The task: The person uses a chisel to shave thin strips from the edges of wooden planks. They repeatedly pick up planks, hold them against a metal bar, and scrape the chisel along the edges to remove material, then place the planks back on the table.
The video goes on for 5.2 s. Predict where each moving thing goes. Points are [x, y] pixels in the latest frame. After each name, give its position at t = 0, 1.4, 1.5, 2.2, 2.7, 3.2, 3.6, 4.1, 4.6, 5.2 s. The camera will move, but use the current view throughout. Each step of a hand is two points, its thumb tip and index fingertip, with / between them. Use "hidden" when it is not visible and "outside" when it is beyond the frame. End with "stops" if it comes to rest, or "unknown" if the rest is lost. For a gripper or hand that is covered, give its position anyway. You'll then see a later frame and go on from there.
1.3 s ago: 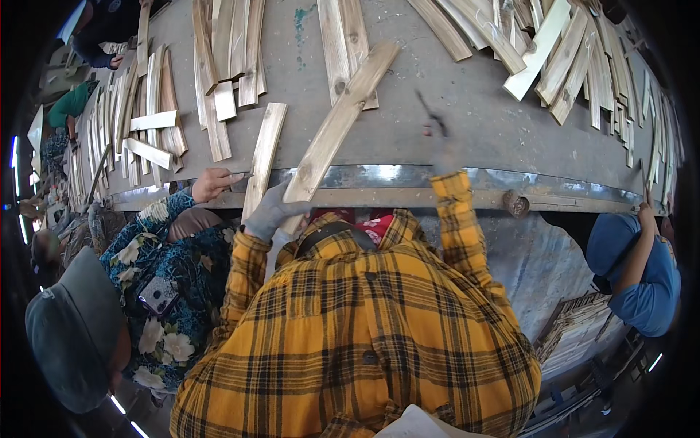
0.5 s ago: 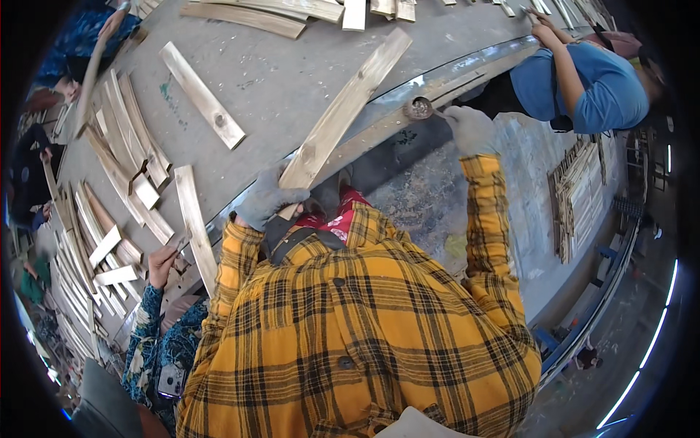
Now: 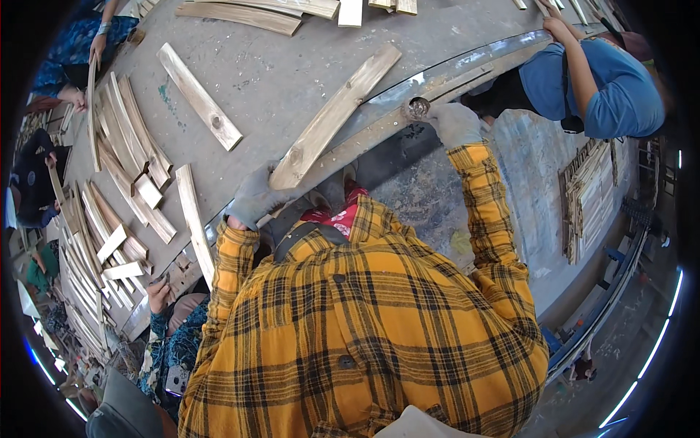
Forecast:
thin metal chisel blade: [427, 113] [359, 103] [359, 102] [355, 99] [347, 98] [338, 103] [342, 97] [350, 99] [341, 106] [343, 111]
knotted wooden plank: [335, 114] [317, 113] [318, 112] [309, 115] stops
left hand: [298, 191]/[284, 167] [275, 197]/[262, 169] [275, 195]/[262, 159] [264, 199]/[254, 163] [261, 200]/[260, 170] [260, 197]/[263, 173] [262, 198]/[259, 169] [259, 198]/[248, 163] [258, 200]/[243, 163] [255, 198]/[242, 161]
right hand: [434, 118]/[434, 115] [369, 120]/[364, 102] [370, 118]/[364, 101] [366, 118]/[360, 99] [352, 113]/[352, 97] [347, 118]/[345, 102] [353, 117]/[346, 98] [365, 121]/[355, 101] [360, 123]/[350, 103] [357, 128]/[346, 106]

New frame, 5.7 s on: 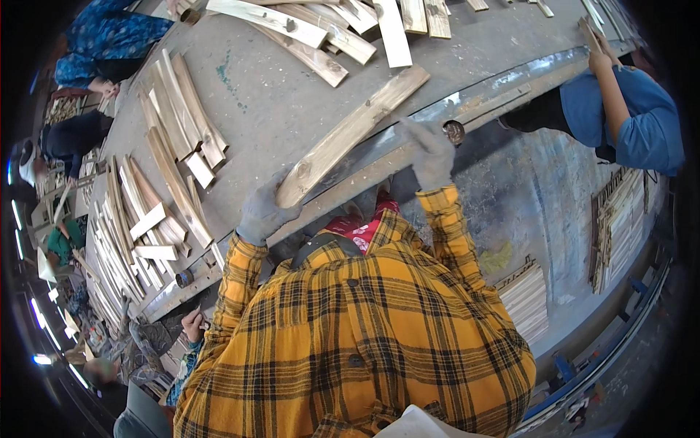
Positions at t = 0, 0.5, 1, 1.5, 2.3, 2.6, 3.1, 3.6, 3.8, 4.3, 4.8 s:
thin metal chisel blade: [402, 123] [346, 150] [310, 137] [356, 113] [382, 112] [409, 95] [336, 120] [301, 136] [299, 142] [372, 124] [354, 129]
knotted wooden plank: [350, 131] [312, 125] [292, 94] [281, 113] [297, 71] outside [288, 13] stops
light wooden plank: [191, 109] [191, 109] [191, 109] [191, 109] [191, 109] [191, 109] [187, 108] [211, 128] [228, 114] [244, 50] [289, 9]
pale wooden plank with knot near end: hidden hidden hidden hidden hidden hidden hidden [194, 126] [194, 126] [194, 126] [186, 110]
left hand: [300, 204]/[290, 165] [292, 204]/[271, 159] [306, 168]/[274, 134] [267, 158]/[296, 155] [315, 152]/[320, 139] [335, 34]/[340, 36] [239, 145]/[222, 140] [267, 184]/[255, 170] [275, 179]/[262, 162] [290, 119]/[276, 87] [253, 123]/[228, 130]
right hand: [411, 136]/[406, 118] [365, 168]/[351, 147] [328, 148]/[312, 135] [361, 125]/[356, 115] [392, 123]/[385, 112] [420, 107]/[412, 98] [346, 127]/[338, 120] [309, 142]/[304, 138] [308, 148]/[301, 143] [378, 136]/[371, 126] [363, 141]/[356, 132]

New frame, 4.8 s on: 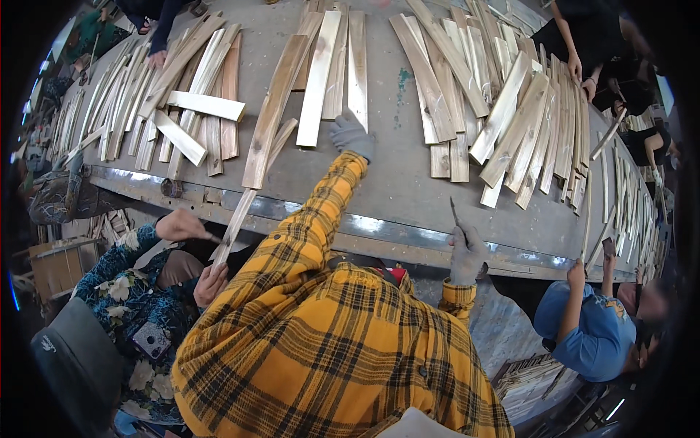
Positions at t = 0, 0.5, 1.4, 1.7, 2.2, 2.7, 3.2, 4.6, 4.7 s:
thin metal chisel blade: [457, 219] [430, 207] [473, 267] [467, 268] [467, 271] [450, 240] [441, 237] [477, 215] [475, 215]
pale wooden plank with knot near end: [358, 68] [354, 103] [498, 228] [495, 227] [498, 230] [513, 245] [506, 239] [481, 201] [482, 202]
left hand: [370, 129]/[346, 111] [353, 164]/[355, 157] [419, 250]/[423, 231] [419, 249]/[424, 229] [421, 250]/[425, 232] [432, 258]/[436, 245] [427, 254]/[432, 240] [414, 207]/[410, 183] [415, 206]/[411, 182]
right hand: [456, 231]/[457, 222] [435, 218]/[434, 210] [480, 273]/[480, 272] [472, 272]/[473, 269] [469, 273]/[471, 271] [454, 261]/[460, 247] [443, 259]/[451, 246] [465, 221]/[458, 215] [463, 221]/[457, 215]

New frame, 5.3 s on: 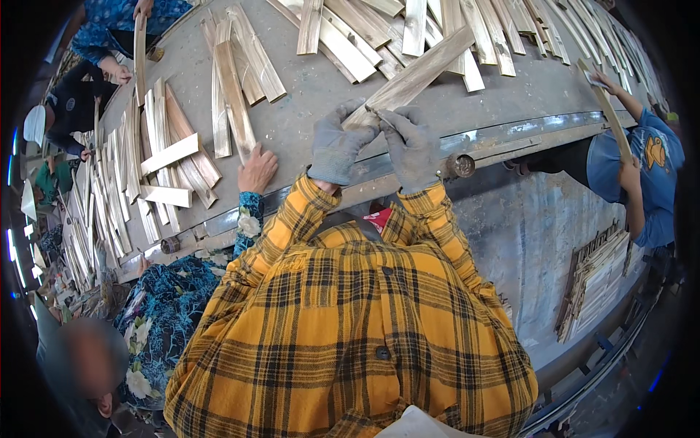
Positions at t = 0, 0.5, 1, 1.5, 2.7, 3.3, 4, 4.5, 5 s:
thin metal chisel blade: [382, 118] [426, 106] [470, 126] hidden [403, 142] [416, 139] [391, 123] stops
pale wooden plank with knot near end: [409, 82] [404, 83] [417, 86] [430, 100] [429, 98] [432, 94] [431, 106] stops
left hand: [376, 129]/[360, 106] [372, 124]/[359, 104] [365, 138]/[356, 124] [357, 149]/[356, 125] [387, 148]/[383, 140] [384, 144]/[373, 121] [361, 138]/[367, 102] stops
right hand: [387, 127]/[384, 111] [414, 110]/[403, 105] [475, 143]/[471, 131] [422, 192]/[419, 196] [418, 161]/[418, 158] [432, 158]/[433, 155] [413, 145]/[404, 128] [410, 143]/[406, 130] [410, 140]/[409, 132]

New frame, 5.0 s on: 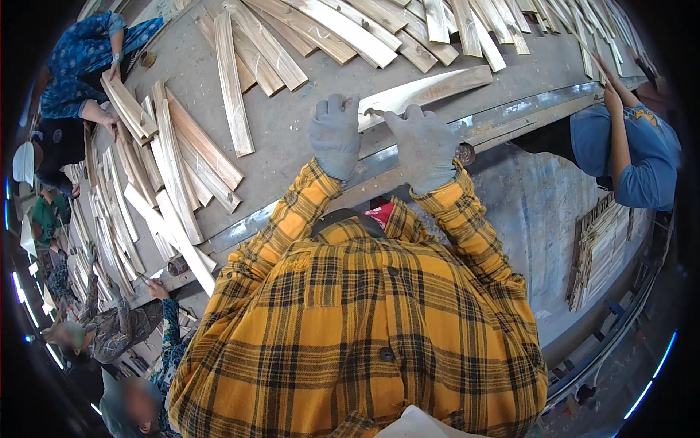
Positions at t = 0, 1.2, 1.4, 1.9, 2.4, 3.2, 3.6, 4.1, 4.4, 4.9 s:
thin metal chisel blade: [381, 114] [463, 163] [456, 163] [452, 163] [453, 163] [404, 133] [405, 131] [403, 143] [429, 124] [374, 128]
pale wooden plank with knot near end: [422, 92] [418, 107] [417, 108] [418, 107] [420, 105] [429, 103] [432, 102] [435, 100] [419, 96] [417, 102]
left hand: [353, 130]/[358, 95] [366, 141]/[374, 140] [367, 143]/[374, 142] [370, 142]/[376, 140] [374, 143]/[379, 138] [383, 139]/[393, 139] [386, 143]/[397, 137] [385, 144]/[397, 136] [339, 144]/[345, 108] [346, 151]/[342, 117]
right hand: [401, 131]/[399, 122] [468, 166]/[471, 165] [465, 167]/[466, 167] [462, 169]/[461, 171] [465, 168]/[463, 168] [429, 158]/[422, 136] [425, 158]/[418, 134] [423, 159]/[418, 141] [435, 148]/[435, 130] [390, 150]/[379, 132]

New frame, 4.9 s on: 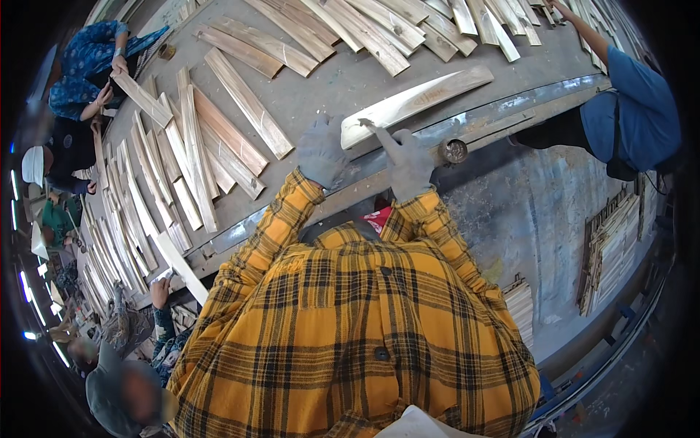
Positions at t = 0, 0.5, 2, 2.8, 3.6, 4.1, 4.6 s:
thin metal chisel blade: [373, 128] [403, 141] hidden hidden hidden hidden [370, 50]
pale wooden plank with knot near end: [416, 101] [406, 113] [260, 106] [282, 122] [296, 122] outside outside
tan and cream wooden plank: hidden hidden [243, 31] [306, 84] outside stops
brownish wooden plank: hidden hidden [275, 21] [275, 21] [275, 21] [275, 21] [296, 26]
left hand: [346, 151]/[342, 118] [346, 167]/[332, 146] [309, 170]/[306, 157] [329, 187]/[305, 181] [313, 167]/[340, 165] [272, 180]/[243, 171] [275, 178]/[253, 160]
right hand: [390, 149]/[378, 132] [414, 120]/[410, 125] [317, 74]/[333, 55] [424, 144]/[414, 127] [316, 143]/[316, 147] [409, 1]/outside [357, 65]/[355, 61]

